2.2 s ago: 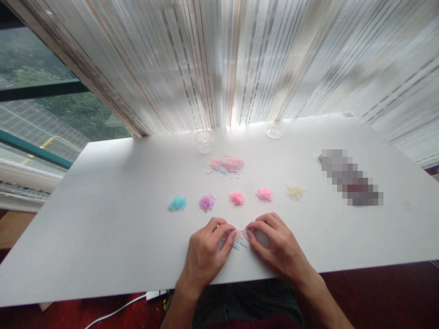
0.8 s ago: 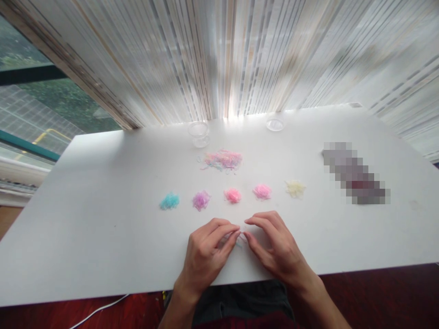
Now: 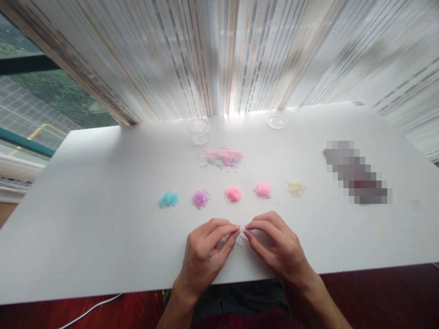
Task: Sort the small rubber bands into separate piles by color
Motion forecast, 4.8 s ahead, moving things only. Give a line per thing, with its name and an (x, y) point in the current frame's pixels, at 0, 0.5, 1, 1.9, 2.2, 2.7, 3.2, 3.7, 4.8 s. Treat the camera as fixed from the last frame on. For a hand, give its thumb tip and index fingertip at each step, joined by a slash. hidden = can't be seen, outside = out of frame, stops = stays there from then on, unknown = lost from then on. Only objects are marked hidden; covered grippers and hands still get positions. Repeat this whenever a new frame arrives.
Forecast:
light pink rubber band: (242, 228) (241, 229) (269, 190) hidden hidden hidden hidden hidden hidden
left hand: (235, 233)/(239, 230) (235, 231)/(238, 230) (231, 230)/(235, 225) (228, 228)/(233, 224) (228, 228)/(233, 225) (229, 228)/(234, 226) (229, 228)/(234, 226) (230, 228)/(235, 226) (191, 223)/(194, 213)
right hand: (250, 230)/(245, 230) (250, 230)/(245, 232) (274, 189)/(273, 192) (253, 234)/(247, 227) (272, 195)/(273, 194) (268, 190)/(268, 190) (270, 190)/(269, 190) (244, 198)/(240, 199) (242, 217)/(236, 216)

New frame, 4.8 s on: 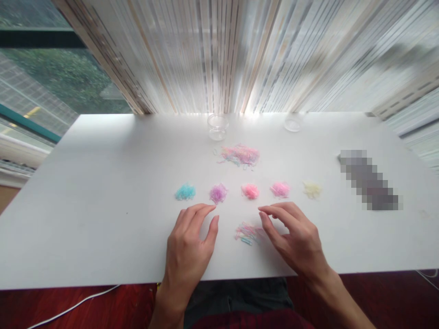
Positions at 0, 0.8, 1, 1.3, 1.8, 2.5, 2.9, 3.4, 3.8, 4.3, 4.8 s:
purple rubber band: hidden hidden hidden hidden hidden hidden hidden (258, 239) (257, 237) (259, 237) (255, 226)
left hand: (213, 217)/(216, 207) (224, 196)/(224, 188) (223, 196)/(223, 186) (223, 197)/(224, 185) (226, 196)/(228, 183) (242, 233)/(247, 229) (241, 231)/(245, 229) (252, 240)/(258, 239) (250, 239)/(256, 238) (252, 239)/(257, 237) (246, 229)/(248, 229)
right hand: (265, 214)/(260, 213) (269, 231)/(263, 228) (269, 230)/(264, 228) (269, 231)/(264, 228) (269, 230)/(263, 229) (266, 236)/(267, 238) (268, 234)/(267, 240) (265, 240)/(267, 246) (265, 242)/(264, 238) (267, 239)/(265, 243) (267, 238)/(264, 230)

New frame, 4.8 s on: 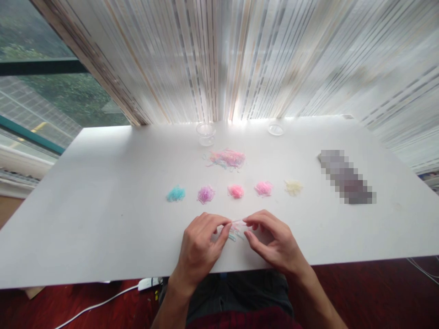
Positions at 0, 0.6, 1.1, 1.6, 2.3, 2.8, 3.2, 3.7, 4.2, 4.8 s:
purple rubber band: (237, 221) (208, 203) (203, 203) (202, 207) (207, 203) (208, 204) (205, 204) (205, 202) hidden hidden
left hand: (228, 224)/(231, 224) (205, 205)/(206, 205) (199, 206)/(201, 204) (199, 211)/(198, 210) (203, 203)/(204, 206) (203, 207)/(205, 207) (201, 206)/(198, 207) (203, 202)/(201, 207) (219, 224)/(222, 220) (223, 228)/(227, 229)

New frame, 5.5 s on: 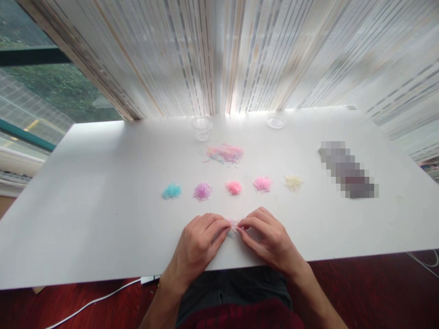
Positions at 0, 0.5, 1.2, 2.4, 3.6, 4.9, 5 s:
right hand: (240, 229)/(238, 230) (245, 224)/(243, 227) (244, 227)/(240, 226) (243, 227)/(241, 231) (246, 229)/(244, 233) (324, 159)/(339, 149) (323, 160)/(339, 150)

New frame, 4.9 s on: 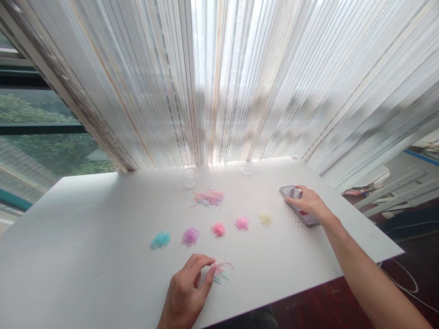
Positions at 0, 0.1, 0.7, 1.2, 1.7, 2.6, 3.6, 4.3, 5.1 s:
turquoise rubber band: hidden hidden hidden (217, 279) (218, 279) (207, 241) (199, 186) (202, 186) (204, 183)
left hand: (213, 268)/(216, 266) (213, 268)/(216, 267) (212, 269)/(214, 265) (207, 287)/(219, 274) (213, 283)/(216, 279) (200, 246)/(206, 243) (191, 191)/(197, 190) (196, 192)/(204, 191) (197, 190)/(201, 184)
right hand: (285, 196)/(294, 188) (285, 197)/(294, 189) (284, 198)/(293, 190) (229, 279)/(227, 280) (231, 277)/(229, 282) (213, 248)/(211, 251) (208, 185)/(207, 191) (209, 187)/(205, 191) (212, 183)/(210, 187)

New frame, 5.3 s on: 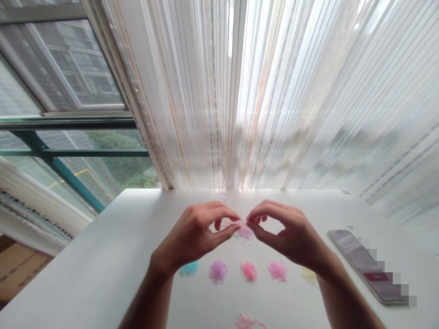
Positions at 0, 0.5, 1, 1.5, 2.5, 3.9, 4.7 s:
turquoise rubber band: (244, 222) (216, 244) (188, 263) hidden hidden hidden hidden
pink rubber band: hidden hidden hidden hidden (241, 322) (254, 270) (253, 273)
left hand: (238, 229)/(239, 226) (213, 246)/(214, 251) (184, 265)/(187, 269) (197, 281)/(199, 282) (235, 319)/(240, 326) (248, 276)/(253, 276) (246, 271)/(250, 274)
right hand: (250, 223)/(249, 227) (245, 239)/(242, 241) (249, 237)/(246, 239) (246, 251)/(241, 251) (250, 323)/(248, 327) (260, 272)/(256, 273) (260, 272)/(258, 273)

